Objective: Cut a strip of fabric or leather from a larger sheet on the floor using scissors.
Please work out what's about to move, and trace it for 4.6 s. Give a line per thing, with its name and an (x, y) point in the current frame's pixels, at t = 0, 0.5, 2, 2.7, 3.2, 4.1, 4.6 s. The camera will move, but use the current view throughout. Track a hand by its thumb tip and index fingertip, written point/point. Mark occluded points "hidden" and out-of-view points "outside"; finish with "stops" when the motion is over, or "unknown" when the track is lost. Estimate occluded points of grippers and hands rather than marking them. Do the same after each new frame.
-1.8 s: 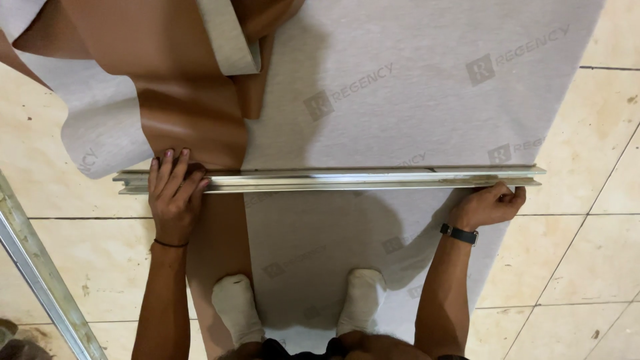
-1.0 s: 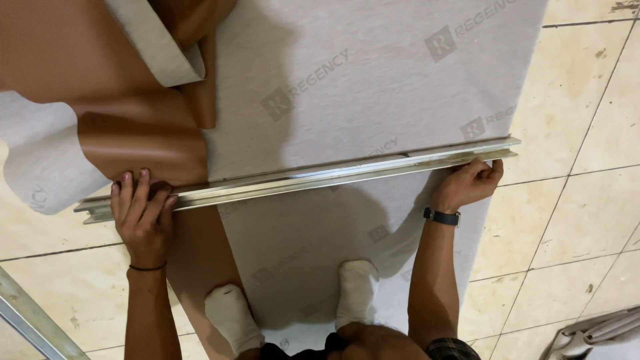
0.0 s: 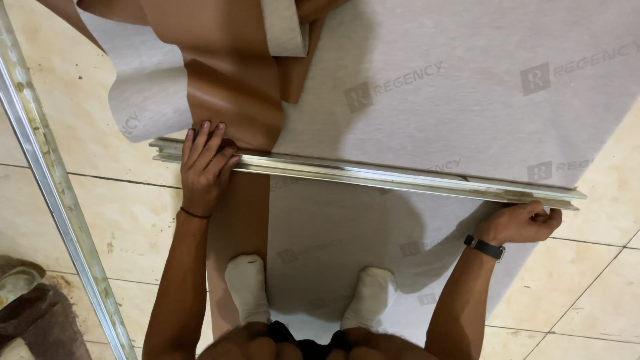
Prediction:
short silver metal channel: (368, 175) (366, 175) (359, 170) (311, 201) (287, 184) (293, 191) (318, 186)
long brown leather strip: (225, 58) (225, 58) (225, 58) (225, 58) outside (159, 22) (200, 15)
left hand: (238, 155)/(231, 150) (236, 156)/(230, 150) (244, 174)/(227, 158) (244, 174)/(228, 156) (241, 176)/(227, 159) (237, 175)/(218, 157) (240, 173)/(231, 154)
right hand: (542, 204)/(549, 199) (541, 203)/(548, 198) (537, 195)/(548, 194) (238, 197)/(236, 180) (166, 138)/(162, 101) (31, 92)/(36, 83) (216, 129)/(213, 125)

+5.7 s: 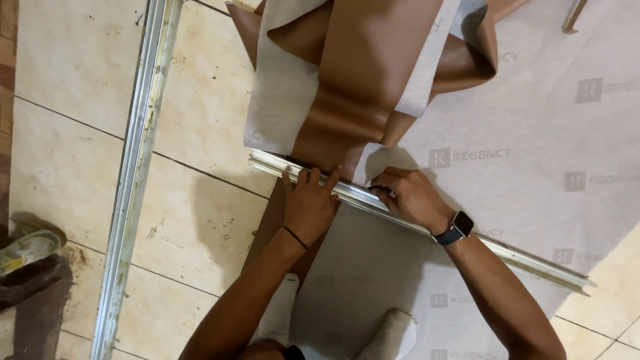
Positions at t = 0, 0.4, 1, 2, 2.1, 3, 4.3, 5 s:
short silver metal channel: (418, 222) (418, 222) (414, 224) (406, 226) (406, 225) (406, 226) (403, 227) (402, 232)
left hand: (336, 198)/(338, 166) (337, 197)/(333, 158) (334, 197)/(333, 174) (319, 205)/(314, 172) (314, 209)/(315, 179) (312, 209)/(317, 183) stops
right hand: (376, 191)/(373, 186) (373, 190)/(364, 185) (363, 188)/(353, 184) (344, 182)/(336, 176) (344, 181)/(336, 175) (277, 160)/(277, 159) (285, 161)/(282, 159) (367, 201)/(360, 196)

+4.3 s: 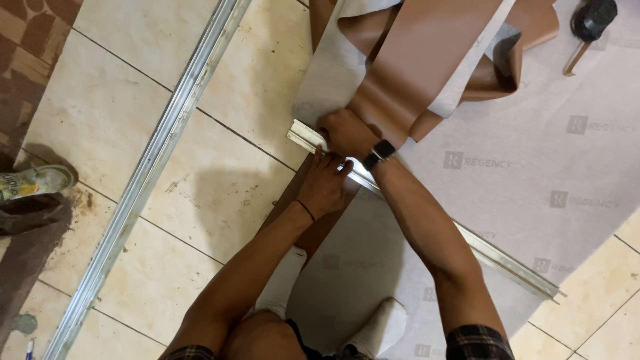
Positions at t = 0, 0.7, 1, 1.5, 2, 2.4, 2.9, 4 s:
short silver metal channel: (422, 210) (420, 216) (420, 216) (419, 215) (407, 243) (408, 242) (426, 220) (439, 174)
long brown leather strip: (408, 64) (408, 64) (408, 64) (408, 64) (408, 64) (411, 71) (412, 62) (424, 64)
left hand: (343, 186)/(349, 162) (339, 189)/(349, 165) (340, 189)/(349, 164) (341, 178)/(347, 167) (332, 212)/(329, 197) (357, 143)/(369, 140) (377, 120)/(382, 114) (351, 187)/(359, 175)
right hand: (326, 136)/(323, 134) (395, 182)/(388, 177) (379, 167)/(375, 163) (407, 163)/(406, 160) (445, 255)/(449, 240) (438, 256)/(448, 241) (453, 234)/(462, 224) (448, 191)/(488, 158)

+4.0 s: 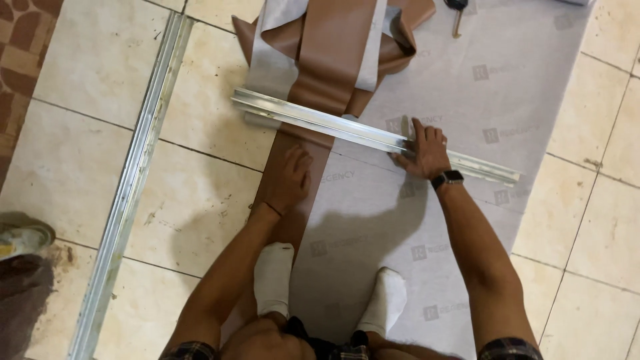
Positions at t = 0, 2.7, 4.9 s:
long brown leather strip: (331, 50) (379, 28) (446, 84)
left hand: (307, 171)/(310, 156) (394, 64)/(409, 50) (461, 228)/(434, 227)
right hand: (394, 157)/(416, 118) outside unknown

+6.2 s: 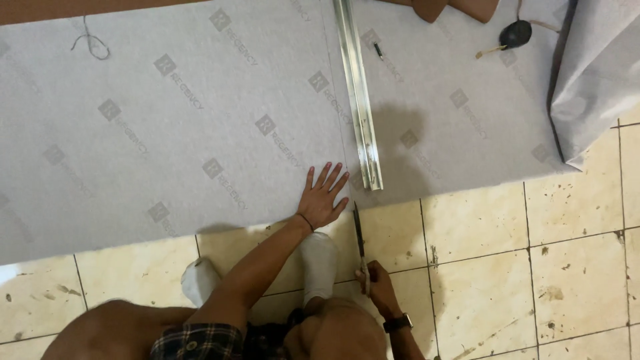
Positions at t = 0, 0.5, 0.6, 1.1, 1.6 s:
right hand: (356, 272)/(363, 276) (353, 266)/(367, 274) (354, 265)/(368, 274) (353, 261)/(366, 272) (353, 258)/(366, 268)

